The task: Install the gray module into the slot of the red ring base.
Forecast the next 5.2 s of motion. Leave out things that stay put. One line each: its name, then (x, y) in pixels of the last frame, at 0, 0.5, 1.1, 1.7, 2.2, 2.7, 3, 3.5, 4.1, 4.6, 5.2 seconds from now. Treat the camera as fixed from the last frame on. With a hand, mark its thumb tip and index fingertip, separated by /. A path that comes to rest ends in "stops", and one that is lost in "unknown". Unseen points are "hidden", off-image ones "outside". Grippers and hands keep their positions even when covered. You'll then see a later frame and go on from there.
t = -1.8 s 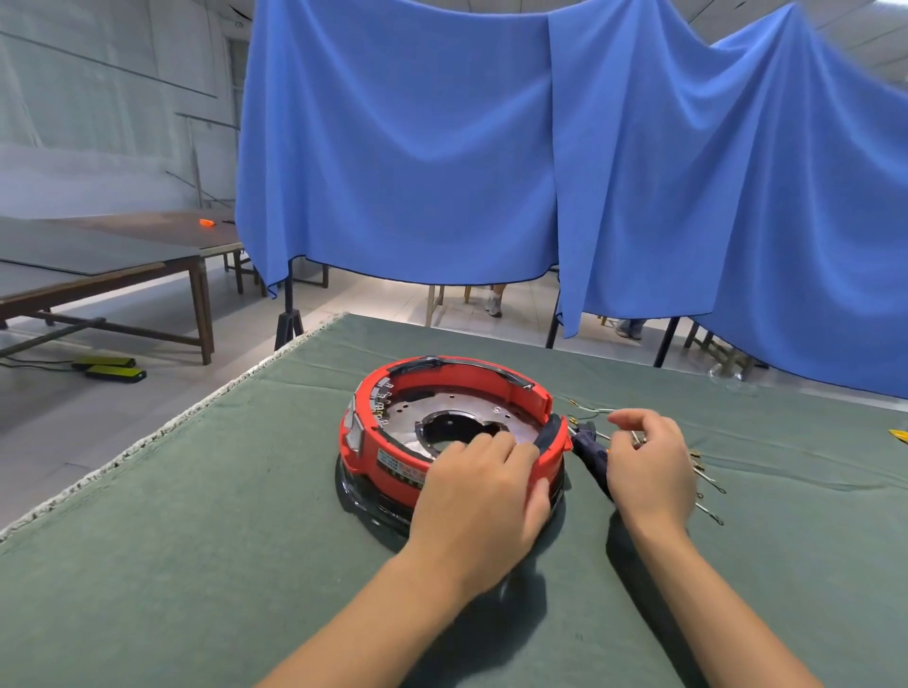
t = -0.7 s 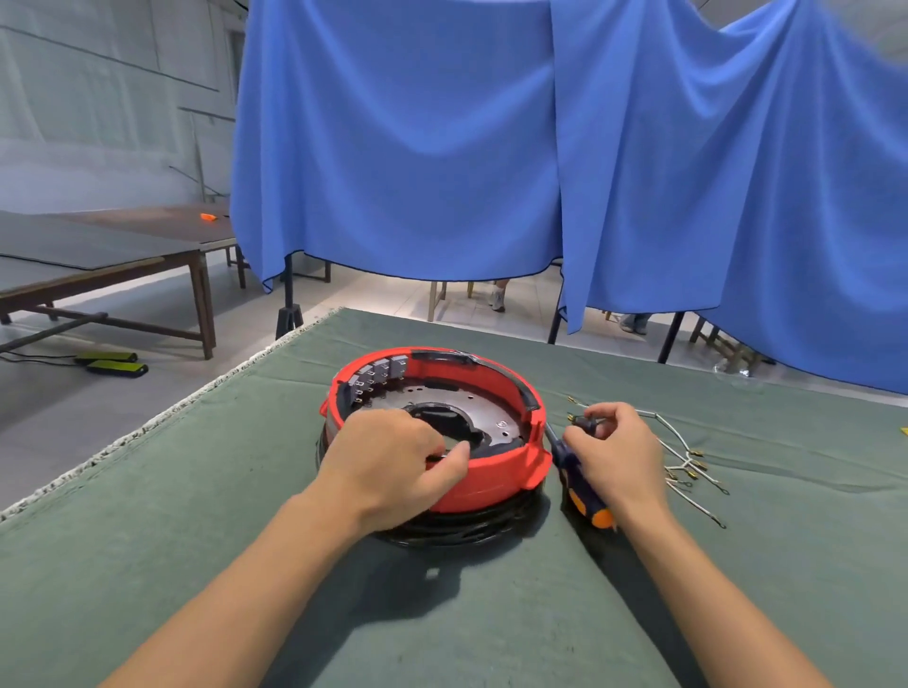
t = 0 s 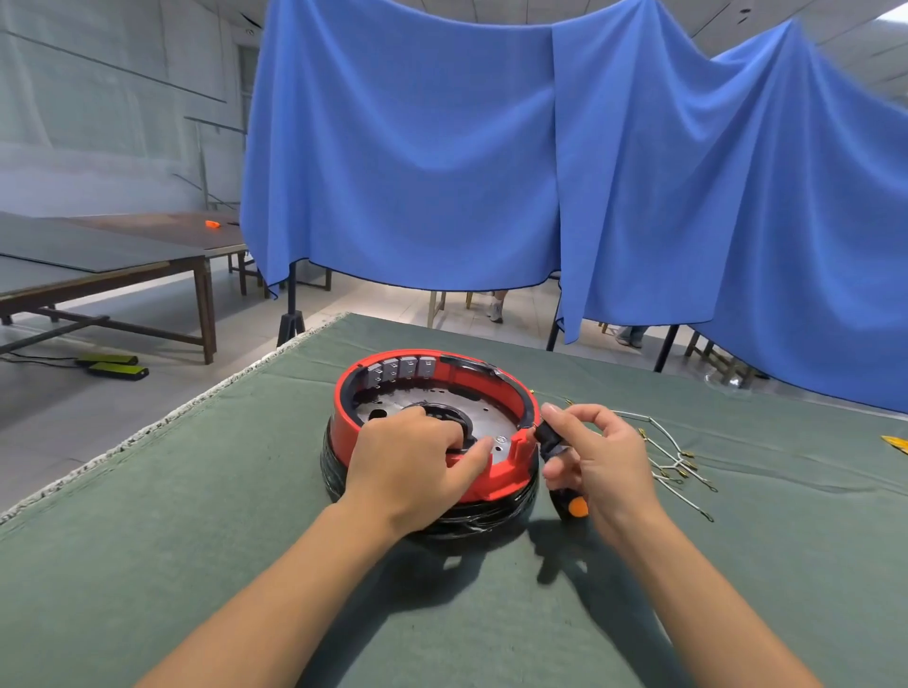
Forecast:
dark gray module: (550, 438) (538, 430) (500, 400) (510, 406) (493, 432) (472, 447) (480, 444) (490, 445) stops
left hand: (494, 436)/(444, 466) (494, 432)/(487, 421) (493, 413)/(482, 416) (487, 424)/(481, 425) (436, 401)/(439, 419) (438, 392)/(441, 401) (472, 418)/(464, 434) (480, 431)/(481, 425) (481, 433)/(486, 420) (490, 440)/(491, 427) (483, 442)/(489, 421)
right hand: (539, 407)/(557, 418) (531, 408)/(522, 417) (506, 414)/(501, 404) (514, 413)/(522, 400) (504, 432)/(497, 422) (486, 444)/(475, 435) (486, 443)/(478, 435) (505, 451)/(487, 427) (515, 452)/(494, 446) (514, 455)/(495, 446) (497, 453)/(485, 441)

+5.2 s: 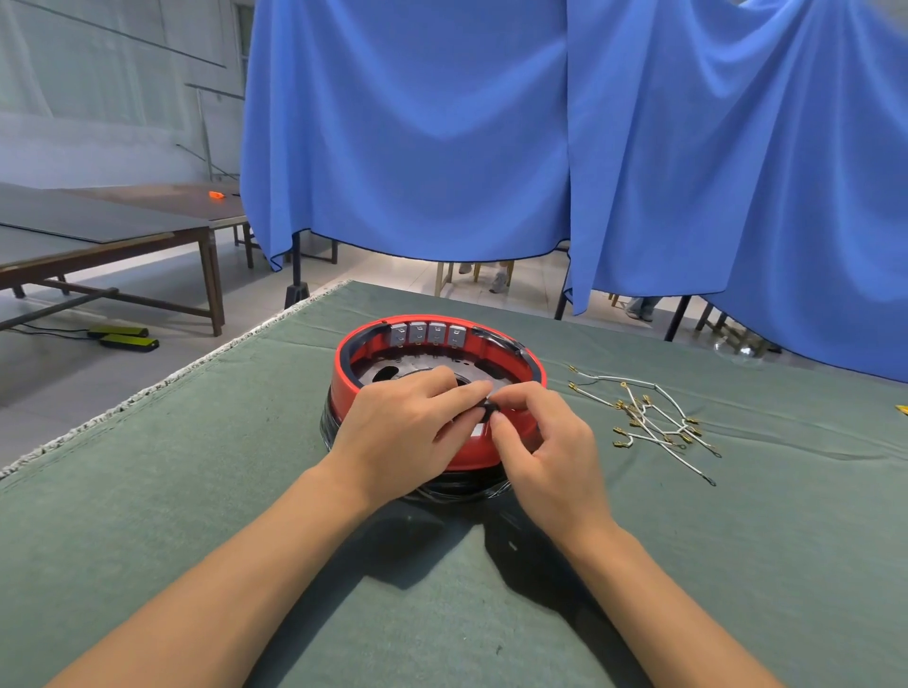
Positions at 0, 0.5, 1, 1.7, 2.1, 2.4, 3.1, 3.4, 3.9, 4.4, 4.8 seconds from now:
dark gray module: (487, 407) (472, 408) (466, 411) (467, 414) (464, 409) (465, 415) (473, 417) (472, 421) (448, 423) (442, 427) (437, 430)
left hand: (480, 402)/(487, 382) (476, 417)/(486, 379) (476, 420)/(490, 381) (459, 434)/(476, 381) (462, 429)/(461, 382) (472, 427)/(477, 375) (472, 375)/(464, 377) (479, 377)/(469, 363) (416, 373)/(417, 401) (409, 370)/(406, 415) (402, 366)/(405, 403)
right hand: (495, 414)/(483, 402) (494, 405)/(483, 396) (485, 404)/(483, 408) (489, 412)/(478, 400) (486, 409)/(481, 405) (486, 411)/(479, 409) (489, 391)/(480, 414) (479, 394)/(481, 418) (443, 398)/(490, 446) (425, 405)/(461, 428) (417, 405)/(470, 431)

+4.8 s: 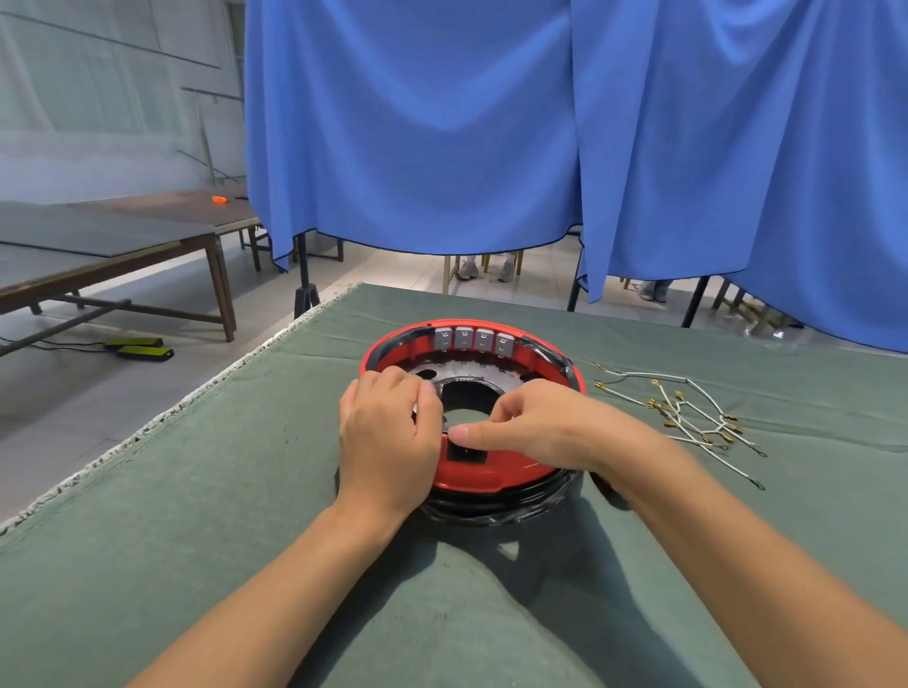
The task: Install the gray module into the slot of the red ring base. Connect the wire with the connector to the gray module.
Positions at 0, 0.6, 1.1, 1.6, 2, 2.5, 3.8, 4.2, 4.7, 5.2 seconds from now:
red ring base: (468, 418) (478, 415) (434, 410) (432, 410) (432, 415) (432, 417) (436, 426) (452, 477) (493, 523) (509, 524)
dark gray module: (465, 450) (549, 506) (632, 561) stops
navy and orange screwdriver: (609, 488) (613, 439) (592, 431) (597, 450) (597, 450) (597, 450) (597, 450) (597, 450) hidden hidden
short white wire with brass connectors: (672, 440) (672, 440) (672, 440) (665, 446) (658, 451) (649, 454) (615, 378) (572, 372) (535, 398) (504, 412)
left hand: (424, 384)/(429, 421) (528, 436)/(526, 427) (508, 420)/(482, 443) (516, 422)/(501, 427) (517, 432)/(505, 429) (516, 439)/(507, 437) (455, 381)/(432, 416) (453, 382)/(455, 388) (401, 381)/(383, 354) (431, 389)/(442, 368)
right hand: (442, 425)/(500, 448) (591, 434)/(606, 422) (577, 432)/(587, 428) (642, 423)/(645, 420) (680, 450)/(669, 442) (664, 437)/(657, 426) (602, 385)/(605, 370) (554, 381)/(570, 368) (522, 410)/(524, 384) (476, 392)/(491, 399)

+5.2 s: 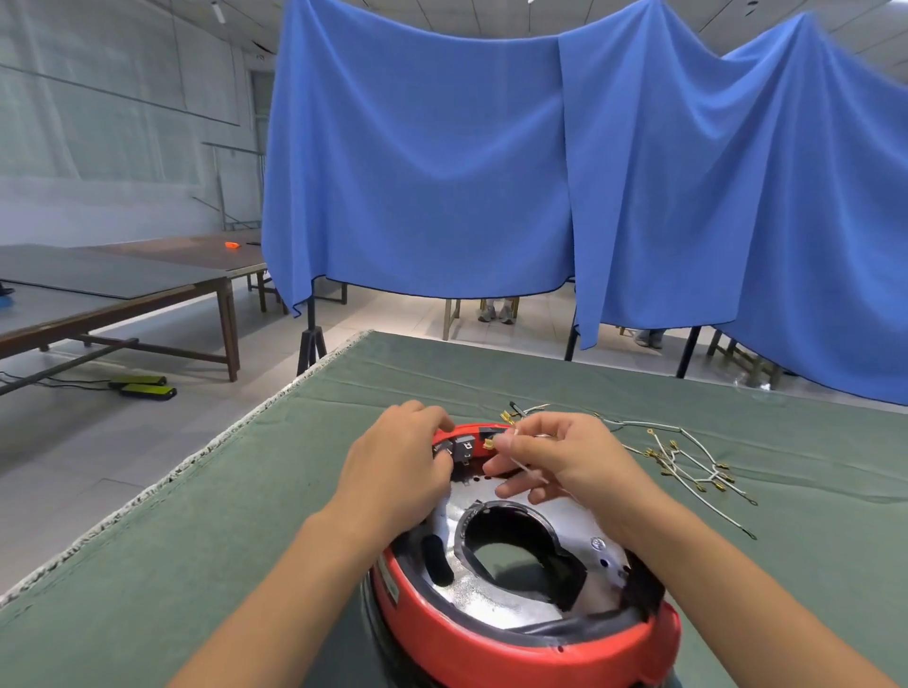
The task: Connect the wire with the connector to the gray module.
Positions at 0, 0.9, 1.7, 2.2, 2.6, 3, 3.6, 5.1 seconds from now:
short white wire with brass connectors: (514, 458) (465, 445) (478, 450) (489, 456) (459, 496) (454, 485) (454, 482) (429, 485)
left hand: (446, 436)/(455, 416) (462, 416)/(443, 466) (446, 427)/(450, 445) (438, 427)/(443, 402) (416, 440)/(439, 417) (417, 438)/(441, 422) (420, 436)/(443, 421) (419, 445)/(443, 428)
right hand: (489, 440)/(502, 446) (467, 451)/(459, 443) (460, 439)/(472, 423) (465, 434)/(460, 442) (455, 471)/(456, 494) (453, 468)/(444, 487) (452, 463)/(445, 483) (424, 472)/(431, 472)

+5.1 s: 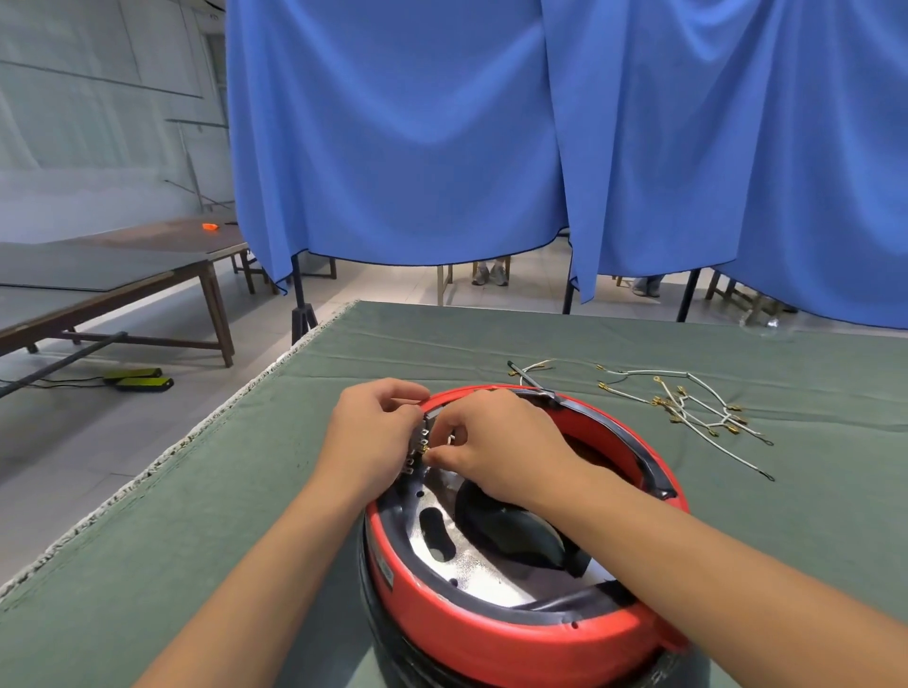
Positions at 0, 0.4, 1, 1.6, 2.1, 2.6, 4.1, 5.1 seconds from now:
short white wire with brass connectors: (424, 457) (423, 453) (426, 449) (424, 449) (426, 447) (428, 446) (487, 452) (487, 452)
long white wire with several brass connectors: (708, 390) (708, 390) (708, 390) (708, 390) (708, 390) (708, 390) hidden (645, 391)
left hand: (411, 416)/(434, 395) (412, 413)/(433, 395) (414, 409)/(427, 395) (414, 408)/(428, 397) (418, 408)/(428, 398) (420, 407)/(426, 404) (448, 417)/(464, 391) (430, 417)/(458, 399)
right hand: (418, 444)/(426, 443) (420, 445)/(437, 449) (427, 439)/(441, 453) (425, 439)/(440, 457) (436, 442)/(435, 463) (434, 435)/(429, 445) (641, 376)/(636, 396) (661, 401)/(654, 413)

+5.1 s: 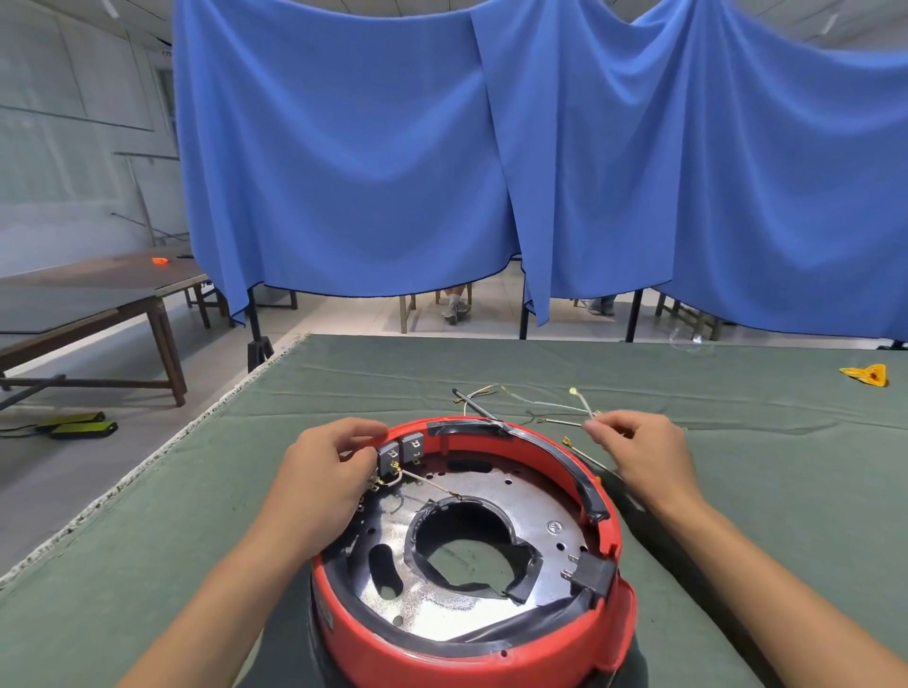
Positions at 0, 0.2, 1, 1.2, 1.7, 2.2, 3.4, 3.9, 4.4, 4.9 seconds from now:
red ring base: (472, 559) (474, 559) (481, 558) (481, 558) (481, 558) (481, 558) (487, 571) (481, 579) (481, 569) (487, 567)
long white wire with several brass connectors: (570, 411) (565, 417) (453, 474) (451, 501) (428, 460) (467, 404) (444, 535) (391, 560) (395, 565) (407, 530)
left hand: (365, 450)/(391, 430) (367, 448)/(393, 429) (404, 409)/(402, 381) (402, 424)/(417, 428) (388, 408)/(409, 417) (403, 443)/(425, 424) (433, 450)/(430, 458) (433, 449)/(433, 459) (399, 461)/(424, 466) (374, 452)/(400, 417)
right hand: (585, 419)/(581, 431) (588, 379)/(579, 389) (513, 402)/(511, 412) (499, 414)/(501, 428) (513, 396)/(499, 429) (510, 414)/(508, 409) (461, 483)/(463, 500) (429, 492)/(439, 508) (426, 482)/(431, 500) (427, 475)/(426, 492)

